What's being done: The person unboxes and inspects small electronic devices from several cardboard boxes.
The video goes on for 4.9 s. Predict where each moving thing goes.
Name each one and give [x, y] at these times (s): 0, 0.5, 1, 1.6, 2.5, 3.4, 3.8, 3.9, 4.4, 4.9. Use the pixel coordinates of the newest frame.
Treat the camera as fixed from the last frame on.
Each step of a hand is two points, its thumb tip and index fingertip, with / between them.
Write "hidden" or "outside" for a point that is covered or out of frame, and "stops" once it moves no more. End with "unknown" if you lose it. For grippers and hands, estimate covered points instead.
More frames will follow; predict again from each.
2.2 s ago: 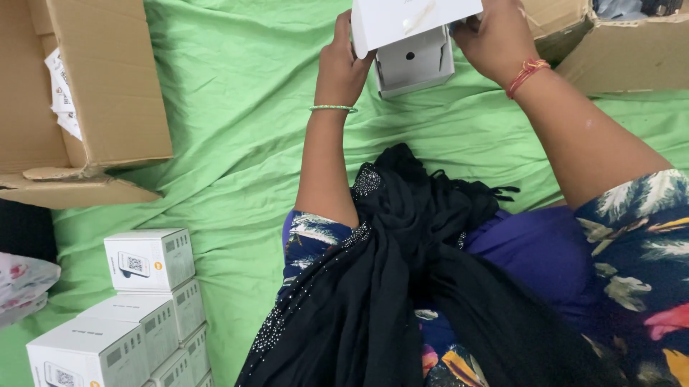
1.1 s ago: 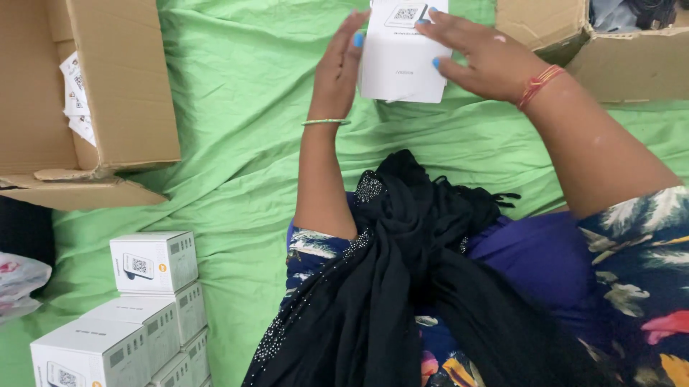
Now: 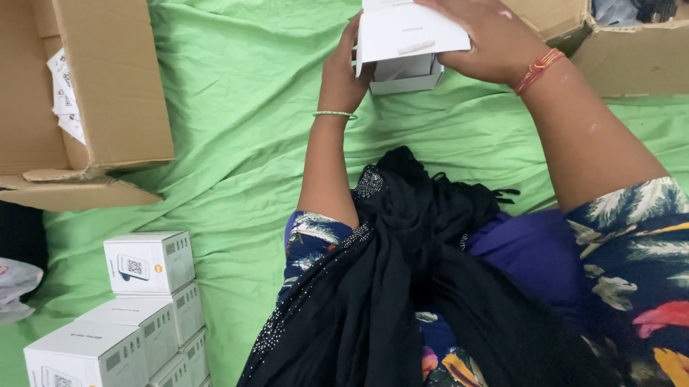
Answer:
white device box with QR code picture: [407, 45] [424, 38] [436, 34] [431, 32] [416, 51] [413, 41] [411, 32] [407, 25] [399, 20] [395, 29]
left hand: [377, 62]/[359, 11] [371, 58]/[363, 10] [370, 41]/[369, 16] [359, 32]/[357, 44] [332, 74]/[342, 42] [340, 32]/[356, 30] [359, 38]/[362, 44] [359, 33]/[358, 25] [364, 29]/outside [368, 27]/outside
right hand: [437, 54]/[418, 2] [444, 44]/outside [447, 30]/[430, 6] [444, 31]/[438, 18] [446, 102]/[408, 71] [435, 29]/[431, 9] [450, 4]/[442, 11] [451, 16]/[442, 11] [442, 23]/outside [452, 2]/outside

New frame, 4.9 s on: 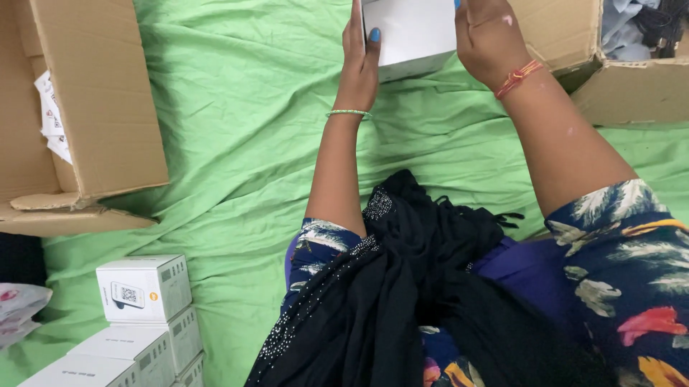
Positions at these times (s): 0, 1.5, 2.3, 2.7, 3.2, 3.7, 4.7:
white device box with QR code picture: [409, 37] [418, 30] outside outside outside outside outside
white device box with QR code picture: [127, 347] [127, 347] [127, 347] [127, 347] [127, 347] [127, 347] outside
left hand: [375, 33]/outside [377, 69]/[385, 15] outside outside outside [484, 19]/outside outside
right hand: [460, 10]/[462, 6] [433, 60]/[431, 19] [563, 24]/outside outside outside [509, 31]/[496, 4] [66, 362]/[90, 324]

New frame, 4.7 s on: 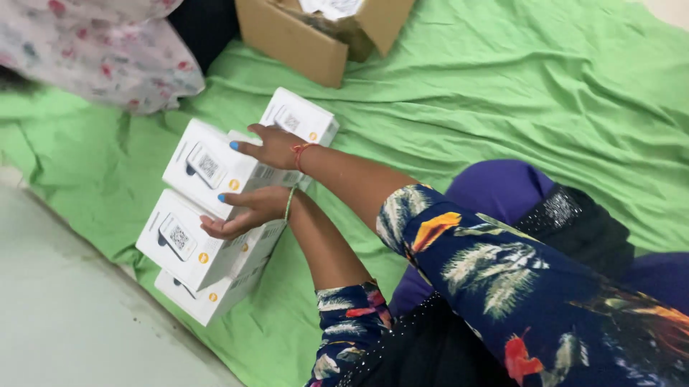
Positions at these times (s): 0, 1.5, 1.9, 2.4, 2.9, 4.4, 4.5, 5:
white device box with QR code picture: [213, 169] outside outside outside outside outside outside outside
left hand: [225, 198]/[204, 217] [615, 85]/[614, 76] [628, 92]/[623, 79] [648, 83]/[632, 79] [655, 78]/[634, 53] [671, 99]/outside [672, 98]/outside outside
right hand: [236, 146]/[251, 131] outside outside outside outside [677, 136]/[657, 138] [684, 135]/[660, 139] outside

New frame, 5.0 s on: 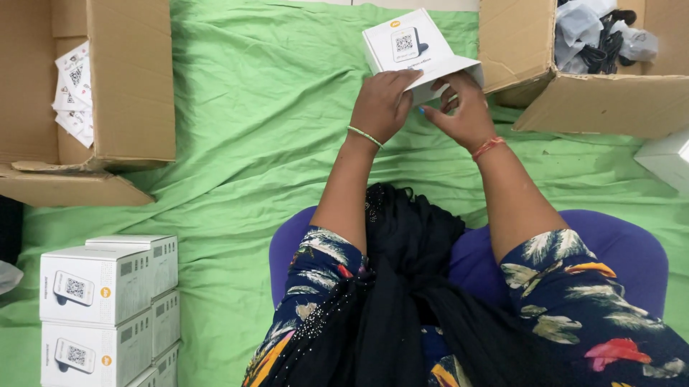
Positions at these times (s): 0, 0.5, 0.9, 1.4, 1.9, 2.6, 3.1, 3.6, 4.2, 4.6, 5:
white device box with QR code picture: [412, 58] [411, 64] [414, 73] [414, 74] [410, 73] [405, 73] [406, 78] [409, 85] [420, 86] [432, 86] [430, 83]
left hand: [409, 97]/[417, 72] [398, 63]/[394, 56] [389, 50]/[384, 57] [395, 63]/[380, 26] [368, 44]/[367, 25] [357, 41]/[349, 42] [382, 70]/[359, 32] [371, 82]/[348, 29] [380, 79]/[369, 34] [393, 100]/[382, 47] [404, 102]/[399, 67]
right hand: [426, 108]/[431, 84] [424, 116]/[419, 99] [425, 117]/[415, 110] [421, 118]/[415, 115] [408, 100]/[401, 89] [403, 101]/[382, 80] [413, 111]/[384, 78] [421, 126]/[385, 84] [426, 130]/[392, 87] [437, 112]/[412, 81] [429, 98]/[426, 68]

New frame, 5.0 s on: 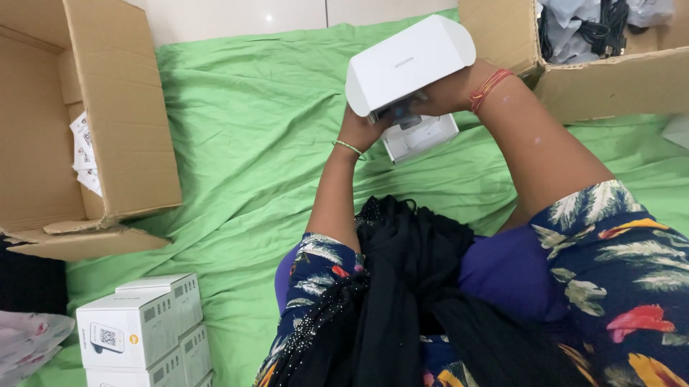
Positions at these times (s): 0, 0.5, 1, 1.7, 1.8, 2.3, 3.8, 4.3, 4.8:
white device box with QR code picture: [412, 97] [405, 94] [409, 96] [397, 90] [400, 92] [401, 93] [420, 99] [426, 100] [414, 95]
black cable and charger in translucent wrap: [398, 111] [396, 115] [398, 119] [405, 117] [449, 118] [562, 25] hidden hidden hidden
left hand: [394, 118]/[383, 86] [385, 96]/[372, 79] [387, 103]/[378, 86] [377, 104]/[370, 88] [377, 104]/[371, 88] [380, 106]/[378, 92] [395, 138]/[380, 72] [395, 142]/[380, 73] [387, 115]/[360, 71]
right hand: [410, 112]/[404, 85] [405, 120]/[406, 118] [389, 116]/[407, 92] [411, 132]/[409, 106] [452, 130]/[438, 97] [556, 15]/outside [441, 130]/[424, 96] [502, 102]/[491, 88] [455, 38]/[441, 48]

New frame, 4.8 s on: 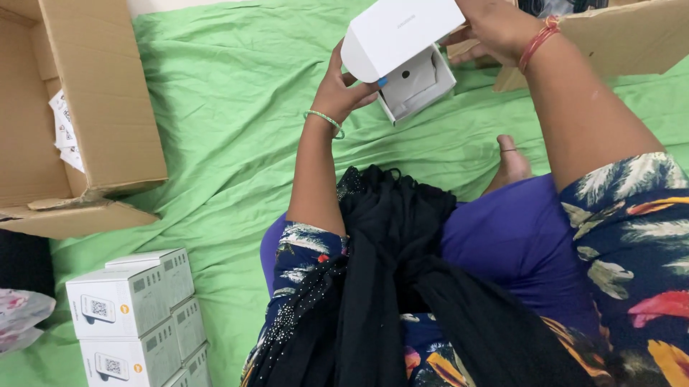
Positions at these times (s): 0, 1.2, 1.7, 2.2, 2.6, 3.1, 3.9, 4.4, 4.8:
white device box with QR code picture: [409, 62] [406, 84] [386, 56] [379, 41] [377, 48] [378, 51] outside outside outside
left hand: [380, 85]/[351, 37] [407, 142]/[382, 73] [342, 54]/[339, 45] [347, 49]/[345, 37] [350, 66]/[341, 40] [361, 70]/[353, 49] [390, 28]/[373, 14] outside/[686, 98] [455, 18]/outside
right hand: outside/[438, 7] [440, 117]/[413, 57] [425, 26]/[413, 8] [426, 10]/[410, 16] [411, 42]/[423, 7] [418, 49]/[411, 23] [455, 1]/outside outside [497, 29]/outside

